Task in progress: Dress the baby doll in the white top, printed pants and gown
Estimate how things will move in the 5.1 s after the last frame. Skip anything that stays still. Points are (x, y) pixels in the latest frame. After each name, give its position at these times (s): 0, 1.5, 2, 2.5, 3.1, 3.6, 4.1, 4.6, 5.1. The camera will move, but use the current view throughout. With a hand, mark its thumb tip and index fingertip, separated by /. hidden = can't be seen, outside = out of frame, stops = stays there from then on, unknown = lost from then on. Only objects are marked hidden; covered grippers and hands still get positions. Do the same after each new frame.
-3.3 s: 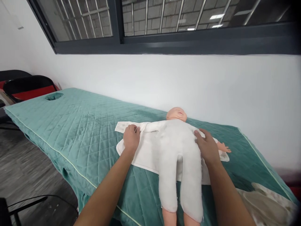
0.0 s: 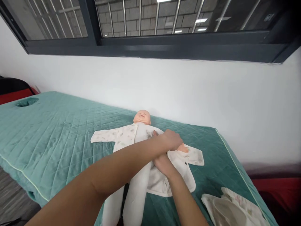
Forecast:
baby doll: (141, 139) (139, 142) (139, 139) (139, 161) (124, 166) stops
white long-sleeved baby top: (129, 138) hidden (173, 154) (156, 150) (135, 153) (132, 148) (132, 148) (132, 150) (132, 151)
left hand: (171, 145)/(175, 147) (169, 147)/(165, 145) (164, 145)/(166, 143) (153, 136)/(154, 132) (145, 129)/(148, 124) (116, 136)/(120, 132) (111, 175)/(113, 167) (103, 173)/(104, 176) (102, 168)/(105, 156)

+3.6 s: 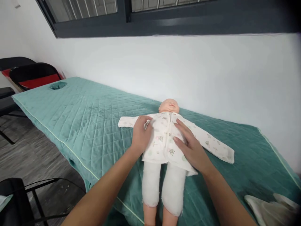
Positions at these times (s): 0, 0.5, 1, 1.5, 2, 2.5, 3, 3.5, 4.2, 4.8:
white long-sleeved baby top: (166, 138) (166, 137) (167, 140) (169, 141) (173, 134) stops
left hand: (149, 123)/(153, 120) (143, 160)/(145, 153) (136, 158)/(137, 160) (137, 152)/(138, 142) (158, 119)/(162, 118) (137, 111)/(138, 110) (138, 117)/(131, 111) (147, 146)/(150, 134) (145, 148)/(146, 143) (156, 143)/(155, 145)
right hand: (175, 138)/(174, 124) (187, 167)/(189, 154) (191, 175)/(193, 171) unknown

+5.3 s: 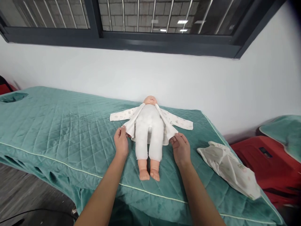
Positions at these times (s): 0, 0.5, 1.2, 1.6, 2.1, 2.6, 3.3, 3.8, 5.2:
printed baby pants: (230, 167) (230, 167) (202, 159) (175, 151) (154, 147) (152, 139) (150, 173) (142, 162) (145, 174)
left hand: (125, 126)/(127, 133) (122, 128)/(123, 138) (126, 144)/(122, 156) (199, 162)/(192, 128) unknown
right hand: (175, 133)/(175, 136) (182, 152)/(180, 148) unknown

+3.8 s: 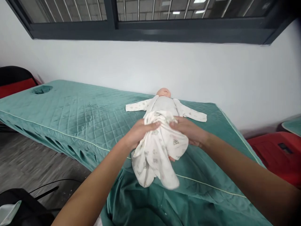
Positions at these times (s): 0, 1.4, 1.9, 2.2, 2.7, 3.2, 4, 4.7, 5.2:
baby doll: (163, 108) (163, 108) (163, 108) (163, 108) (170, 117) (169, 116) (166, 114) stops
printed baby pants: (158, 148) (161, 166) (166, 169) (165, 169) (170, 165) (169, 152) (164, 145) (159, 146) (164, 139)
left hand: (164, 126)/(165, 126) (165, 146)/(170, 141) (177, 150)/(175, 151) (178, 154)/(175, 154) (181, 151)/(180, 149) (182, 131)/(179, 131) (172, 127)/(170, 124) (163, 134)/(161, 127) (163, 112)/(162, 117)
right hand: (168, 124)/(158, 123) (176, 143)/(166, 142) unknown

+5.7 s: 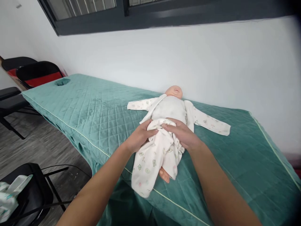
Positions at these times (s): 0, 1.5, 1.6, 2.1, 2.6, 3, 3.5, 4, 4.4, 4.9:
printed baby pants: (156, 153) (163, 174) (163, 174) (161, 171) (157, 165) (160, 169) (156, 165) (157, 163) stops
right hand: (161, 126)/(157, 122) (158, 149)/(156, 148) (158, 149)/(156, 148) (155, 146)/(159, 148) (154, 148)/(157, 145) (156, 149)/(159, 144) (157, 149)/(161, 144) (155, 145)/(157, 143) (154, 142)/(149, 138) (155, 143)/(149, 136)

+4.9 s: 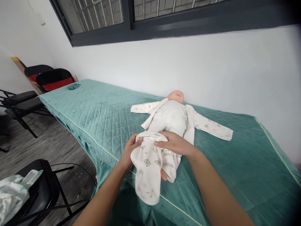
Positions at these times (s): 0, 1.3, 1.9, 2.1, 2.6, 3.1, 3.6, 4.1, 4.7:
printed baby pants: (153, 162) (152, 158) (155, 158) (154, 157) (154, 154) (156, 152) (155, 151) (158, 151) (158, 152)
left hand: (144, 137)/(143, 139) (137, 141)/(138, 149) (144, 149)/(144, 154) (142, 146)/(142, 153) (142, 138)/(141, 144) (144, 130)/(143, 133) (142, 131)/(142, 134) (142, 131)/(142, 134) (141, 150)/(141, 157)
right hand: (154, 143)/(150, 137) (156, 138)/(158, 139) (155, 136)/(157, 138) (154, 146)/(151, 140) (157, 145)/(152, 142) (157, 138)/(152, 130) (154, 146)/(155, 145) (156, 139)/(154, 140) (155, 139)/(152, 133)

